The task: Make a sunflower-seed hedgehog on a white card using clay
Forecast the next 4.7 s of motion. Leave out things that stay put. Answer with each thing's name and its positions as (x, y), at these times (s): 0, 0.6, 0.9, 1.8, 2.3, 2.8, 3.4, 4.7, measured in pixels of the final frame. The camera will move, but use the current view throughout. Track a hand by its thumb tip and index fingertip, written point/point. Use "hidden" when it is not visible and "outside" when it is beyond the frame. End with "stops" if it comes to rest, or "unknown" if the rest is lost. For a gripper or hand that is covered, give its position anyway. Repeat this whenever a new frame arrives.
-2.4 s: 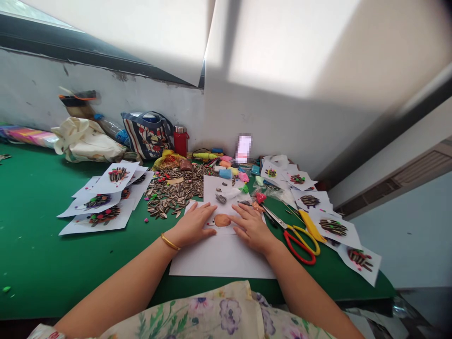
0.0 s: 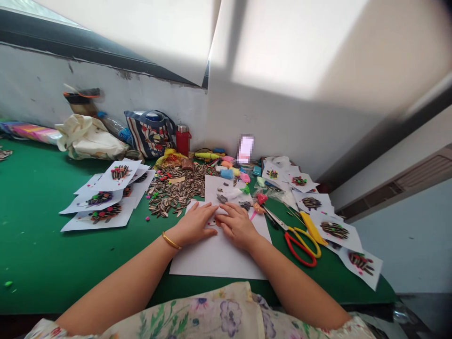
left hand: (215, 232)/(220, 210) (215, 232)/(220, 210) (215, 232)/(220, 210) (215, 232)/(219, 208) (215, 232)/(221, 215) (221, 231)/(223, 215) (222, 238)/(231, 223) (221, 236)/(224, 211)
right hand: (222, 224)/(216, 219) (221, 225)/(215, 221) (221, 224)/(215, 219) (221, 222)/(216, 216) (235, 216)/(227, 207) (234, 218)/(225, 208) (237, 219)/(227, 208) (226, 220)/(226, 204)

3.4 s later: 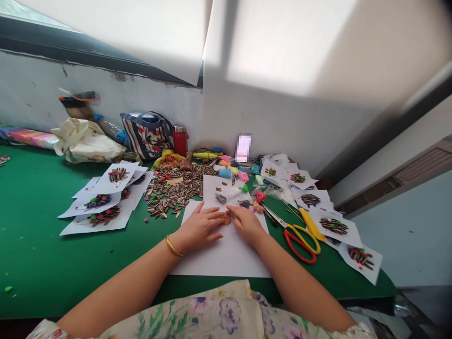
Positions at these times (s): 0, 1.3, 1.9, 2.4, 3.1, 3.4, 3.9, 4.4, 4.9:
left hand: (221, 237)/(229, 222) (220, 236)/(223, 210) (220, 236)/(223, 210) (220, 236)/(225, 213) (220, 236)/(228, 222) (221, 236)/(228, 219) (220, 237)/(223, 209) stops
right hand: (236, 218)/(225, 207) (225, 219)/(224, 204) (228, 213)/(226, 203) (229, 214)/(227, 204) (230, 214)/(227, 205) (230, 213)/(227, 205) (233, 225)/(225, 218) (231, 225)/(225, 216) (228, 225)/(224, 213)

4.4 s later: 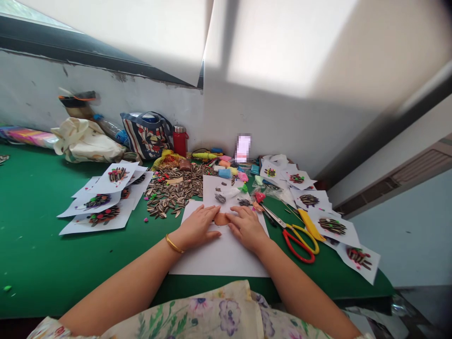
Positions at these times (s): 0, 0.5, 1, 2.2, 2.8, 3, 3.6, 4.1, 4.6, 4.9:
right hand: (230, 225)/(224, 216) (227, 224)/(223, 213) (219, 224)/(216, 214) (222, 227)/(216, 221) (221, 231)/(215, 224) (221, 232)/(215, 225) (221, 230)/(215, 223) (222, 228)/(216, 220) (221, 229)/(216, 219) (222, 225)/(219, 215)

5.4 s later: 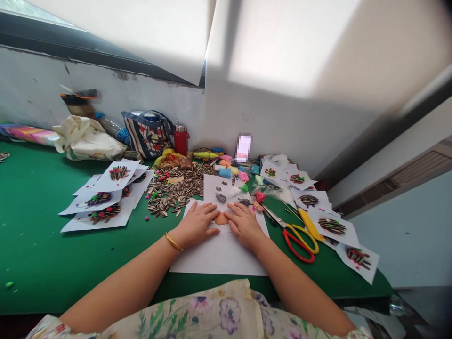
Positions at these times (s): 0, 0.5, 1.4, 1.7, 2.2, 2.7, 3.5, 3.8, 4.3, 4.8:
right hand: (230, 221)/(223, 213) (232, 228)/(223, 218) (223, 223)/(222, 207) (221, 221)/(220, 204) (218, 221)/(217, 204) (218, 220)/(219, 204) (218, 219)/(220, 203) (220, 216)/(223, 201) (222, 220)/(225, 202) (225, 219)/(228, 201)

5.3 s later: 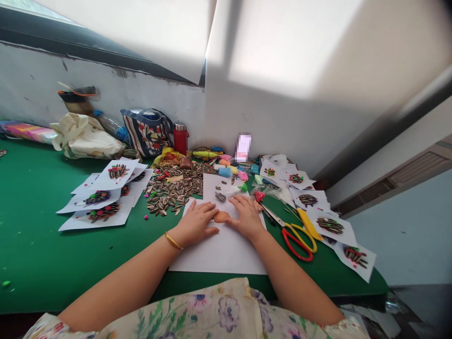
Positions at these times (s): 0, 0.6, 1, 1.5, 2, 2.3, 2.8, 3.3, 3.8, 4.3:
right hand: (226, 217)/(229, 200) (227, 217)/(231, 199) (230, 216)/(233, 198) (228, 214)/(232, 199) (225, 215)/(229, 199) (221, 217)/(226, 200) (223, 212)/(225, 199) (224, 229)/(224, 212) (219, 231)/(218, 211) (244, 207)/(245, 197)

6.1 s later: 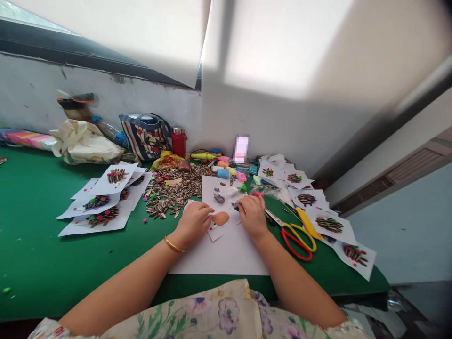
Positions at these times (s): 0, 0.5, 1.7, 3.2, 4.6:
small gray clay lump: (219, 199) (219, 199) (228, 214) (224, 217) (227, 211)
left hand: (212, 215)/(215, 213) (210, 199)/(213, 190) (217, 213)/(217, 212) (222, 219)/(222, 219) (219, 211)/(220, 211)
right hand: (242, 204)/(237, 203) (242, 205)/(237, 200) (224, 216)/(224, 211) (226, 219)/(224, 219) (233, 210)/(231, 209)

